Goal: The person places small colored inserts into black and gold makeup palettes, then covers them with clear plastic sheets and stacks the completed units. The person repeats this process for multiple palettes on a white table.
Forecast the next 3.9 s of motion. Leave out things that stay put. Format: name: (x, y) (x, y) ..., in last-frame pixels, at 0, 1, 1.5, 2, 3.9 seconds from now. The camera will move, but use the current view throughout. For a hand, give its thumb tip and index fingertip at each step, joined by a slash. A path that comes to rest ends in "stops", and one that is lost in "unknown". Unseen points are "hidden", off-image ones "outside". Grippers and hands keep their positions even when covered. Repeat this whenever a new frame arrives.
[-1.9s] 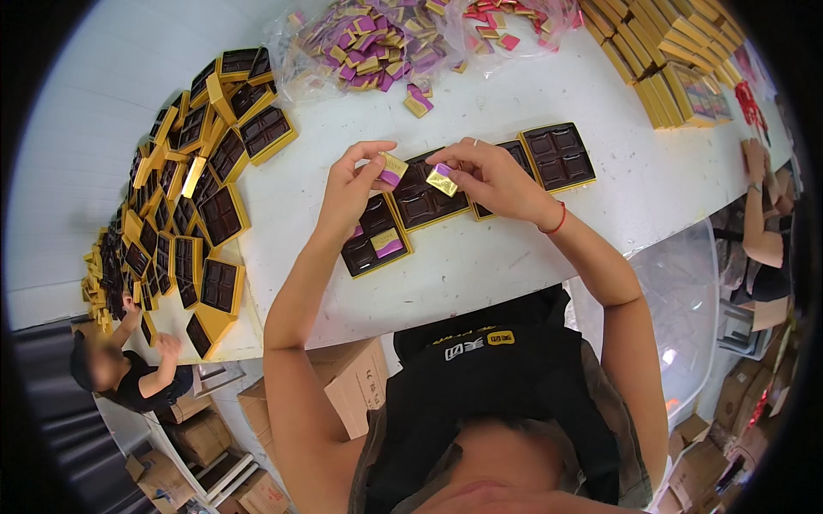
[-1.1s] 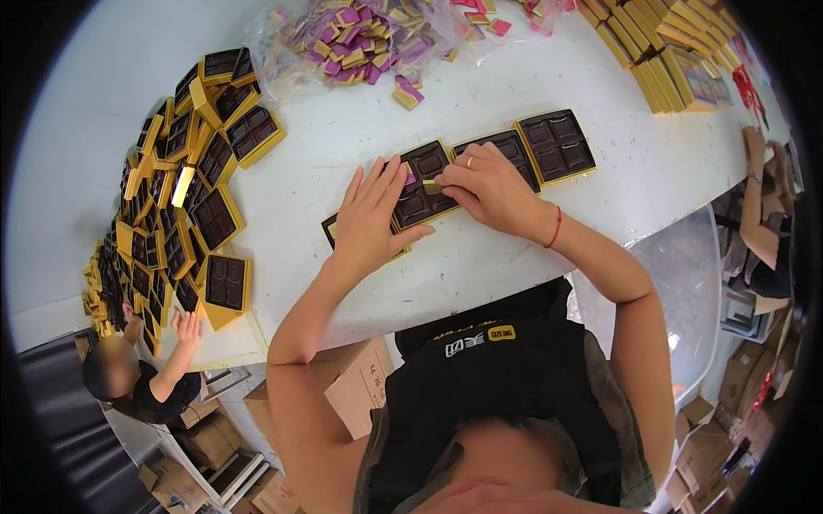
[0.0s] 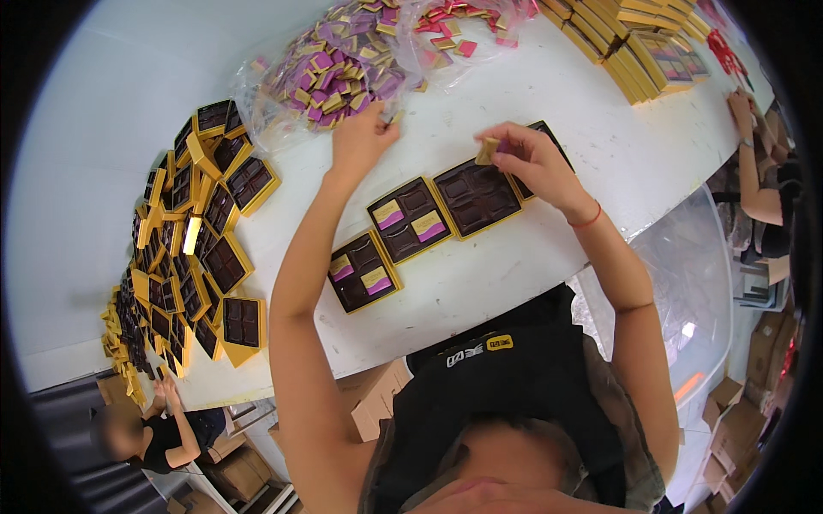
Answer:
purple and gold insert: (390, 117) (444, 180) (463, 193) (457, 198) (457, 198)
purple and gold insert: (487, 150) (492, 201) (490, 208) (499, 213) (499, 213)
purple and gold insert: hidden hidden hidden (352, 110) (522, 153)
left hand: (395, 129)/(385, 112) (431, 180)/(447, 157) (469, 232)/(459, 178) (359, 116)/(356, 103) (521, 169)/(520, 134)
right hand: (492, 160)/(478, 142) (501, 200)/(494, 189) (502, 223)/(495, 198) (396, 160)/(385, 148) (550, 159)/(543, 149)

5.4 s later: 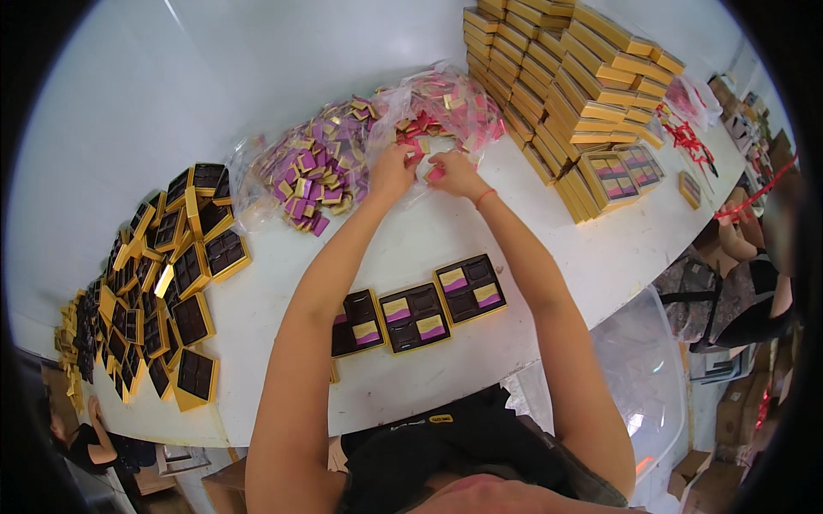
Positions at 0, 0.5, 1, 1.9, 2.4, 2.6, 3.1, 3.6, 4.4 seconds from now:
pink and gold insert: (411, 154) (293, 306) (281, 363) (305, 381) stops
pink and gold insert: (435, 173) (370, 252) (309, 332) (317, 351) (307, 349) (312, 358) (319, 354) (315, 350) (316, 359)
left hand: (415, 164)/(411, 154) (299, 298)/(306, 288) (288, 359)/(278, 350) (317, 395)/(306, 372) (324, 389)/(303, 359) (327, 386)/(302, 346) (328, 382)/(310, 353) (338, 386)/(299, 347) (409, 182)/(416, 174)
right hand: (429, 178)/(431, 164) (366, 238)/(351, 241) (313, 326)/(310, 320) (332, 358)/(330, 352) (339, 373)/(315, 354) (339, 378)/(316, 359) (334, 358)/(315, 349) (321, 348)/(321, 344) (418, 146)/(419, 139)

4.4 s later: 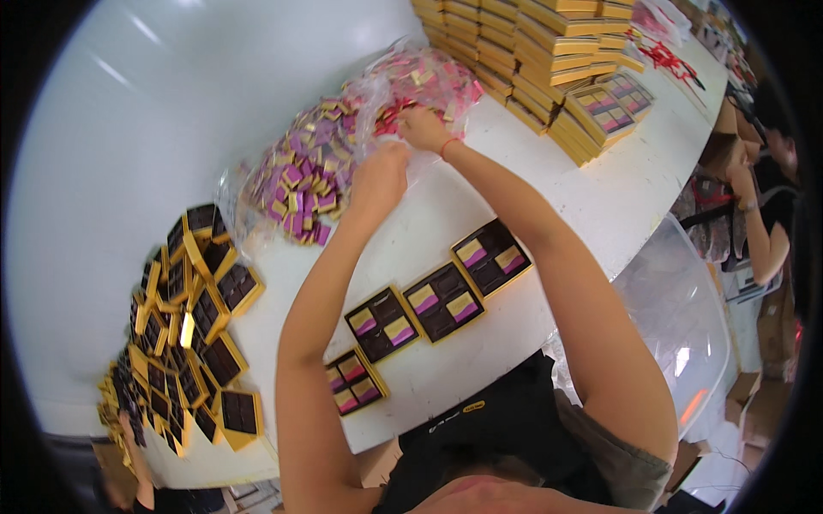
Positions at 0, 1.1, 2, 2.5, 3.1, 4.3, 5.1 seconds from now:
pink and gold insert: hidden (417, 209) (382, 303) (386, 311) stops
pink and gold insert: hidden hidden hidden hidden hidden (411, 255) (435, 322)
pink and gold insert: hidden hidden hidden hidden hidden (440, 193) (427, 260)
left hand: (398, 169)/(403, 159) (391, 146)/(382, 131) (377, 333)/(361, 332) (394, 334)/(378, 317) (385, 150)/(378, 135) (413, 259)/(408, 232) (446, 328)/(439, 302)
right hand: (399, 131)/(397, 124) (421, 204)/(410, 187) (390, 288)/(376, 289) (409, 281)/(390, 275) (396, 146)/(399, 138) (439, 192)/(434, 178) (434, 256)/(418, 252)

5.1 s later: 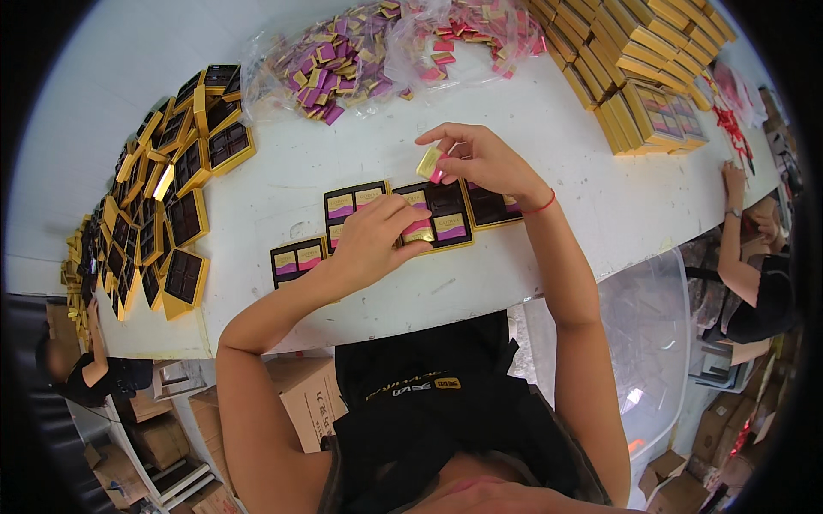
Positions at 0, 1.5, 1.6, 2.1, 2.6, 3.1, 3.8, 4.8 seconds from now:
pink and gold insert: (432, 164) (441, 205) (441, 204) (439, 206) (447, 207) stops
pink and gold insert: hidden hidden hidden hidden (428, 63) (460, 73) (524, 145) (520, 204)
pink and gold insert: hidden hidden hidden hidden hidden (431, 43) (542, 136) (539, 159)
left hand: (425, 246)/(428, 213) (406, 247)/(402, 233) (409, 252)/(408, 232) (417, 250)/(426, 216) (427, 73)/(420, 62) (422, 93)/(425, 66) (490, 168)/(496, 135) (477, 238)/(493, 195)
right hand: (440, 165)/(426, 155) (452, 205)/(448, 191) (452, 207)/(448, 193) (450, 197)/(449, 195) (418, 61)/(423, 50) (426, 55)/(428, 54) (535, 139)/(521, 114) (532, 158)/(528, 141)

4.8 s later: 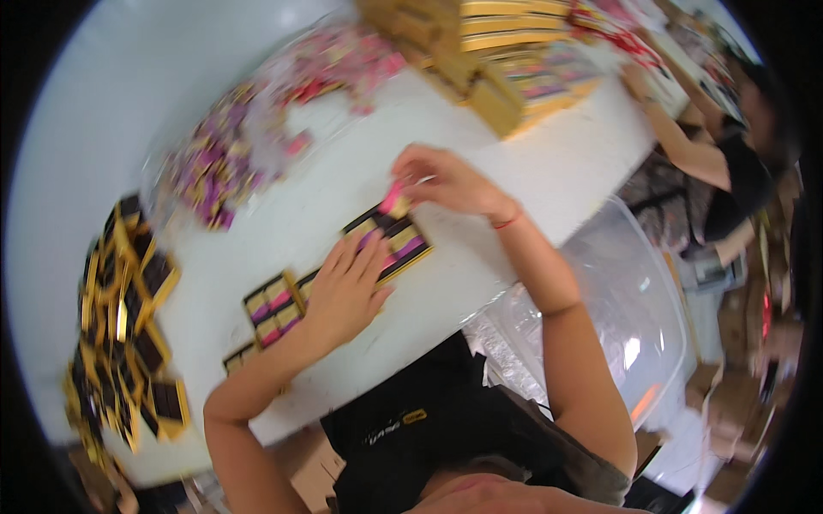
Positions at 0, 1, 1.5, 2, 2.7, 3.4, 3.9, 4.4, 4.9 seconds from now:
black and gold palette: (244, 362) (244, 362) (244, 362) (244, 362) (268, 337) (269, 336) (269, 336) (269, 336) (278, 333)
pink and gold insert: (249, 391) (249, 391) (249, 391) (249, 391) (249, 391) (249, 391) (249, 391) (249, 391) (277, 353)
pink and gold insert: (251, 360) (251, 360) (251, 360) (251, 360) (251, 360) (251, 360) (251, 360) (251, 360) (269, 316)
pink and gold insert: (383, 260) (392, 255) (397, 255) (417, 244) stops
pink and gold insert: (395, 200) (389, 210) (392, 217) (434, 206) stops
clear plastic lid: hidden hidden hidden hidden hidden (529, 265) (363, 342) (339, 346) (279, 331)
clear plastic lid: hidden hidden hidden hidden hidden (526, 262) (366, 345) (368, 341) (403, 322)
clear plastic lid: hidden hidden hidden hidden hidden (526, 262) (369, 346) (373, 342) (406, 323)
left hand: (386, 288)/(383, 242) (382, 306)/(377, 257) (377, 304)/(382, 263) (285, 347)/(254, 301) (275, 333)/(260, 305) (393, 362)/(389, 316) (369, 378)/(326, 306) (362, 390)/(301, 309) (296, 364)/(250, 309)
right hand: (404, 192)/(394, 178) (389, 208)/(385, 206) (401, 222)/(395, 210) (524, 259)/(542, 228) (561, 234)/(568, 250) (548, 316)/(557, 287) (380, 320)/(358, 303) (387, 334)/(377, 286) (422, 316)/(416, 267)

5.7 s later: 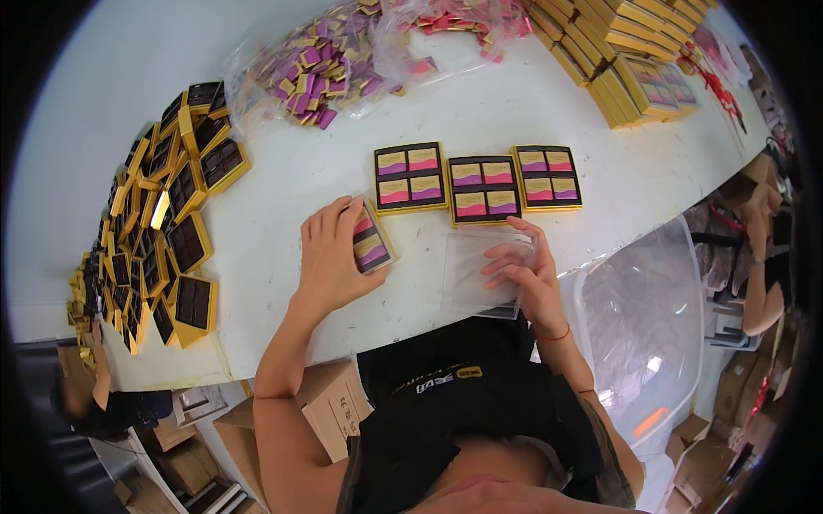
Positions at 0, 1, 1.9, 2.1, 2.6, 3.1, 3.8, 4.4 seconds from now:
black and gold palette: (360, 238) (315, 250) stops
black and gold palette: (410, 177) (410, 177) (410, 177) (410, 177) (410, 177) (412, 184) (397, 196) (366, 223)
black and gold palette: (484, 189) (484, 189) (484, 189) (484, 189) (484, 189) (484, 189) (481, 188) (438, 192)
purple and gold insert: (392, 163) (392, 163) (392, 163) (392, 163) (392, 163) (394, 173) (378, 185) hidden
purple and gold insert: (426, 188) (426, 188) (426, 188) (426, 188) (426, 188) (424, 195) (410, 206) (376, 234)
purple and gold insert: (465, 175) (465, 175) (465, 175) (465, 175) (465, 175) (465, 175) (470, 173) (420, 178)
pink and gold insert: (361, 221) hidden hidden hidden (310, 230) hidden hidden hidden
pink and gold insert: (423, 159) (423, 159) (423, 159) (423, 159) (423, 159) (419, 165) (404, 176) (373, 202)
pink and gold insert: (395, 191) (395, 191) (395, 191) (395, 191) (395, 191) (397, 201) (382, 213) (351, 243)
pink and gold insert: (471, 204) (471, 204) (471, 204) (471, 204) (471, 204) (471, 204) (472, 202) (420, 204)
clear plastic lid: (360, 236) (315, 250) stops
clear plastic lid: (486, 270) (409, 247) (402, 148) (384, 150) (405, 170) (410, 182) (395, 195) (362, 222)
clear plastic lid: (489, 274) (415, 254) (461, 258) (465, 267) (480, 261) (506, 206) (479, 187) (438, 192)
left hand: (377, 267)/(359, 200) (383, 293)/(371, 204) (376, 130)/(412, 107) (356, 127)/(380, 116) (396, 173)/(369, 126) (414, 223)/(407, 145) (396, 237)/(390, 162) (362, 258)/(356, 188)
right hand: (505, 267)/(510, 218) (451, 272)/(451, 222) (490, 246)/(486, 222) (493, 247)/(489, 222) (499, 250)/(494, 221) (530, 199)/(542, 157) (497, 175)/(493, 152) (601, 235)/(620, 219)

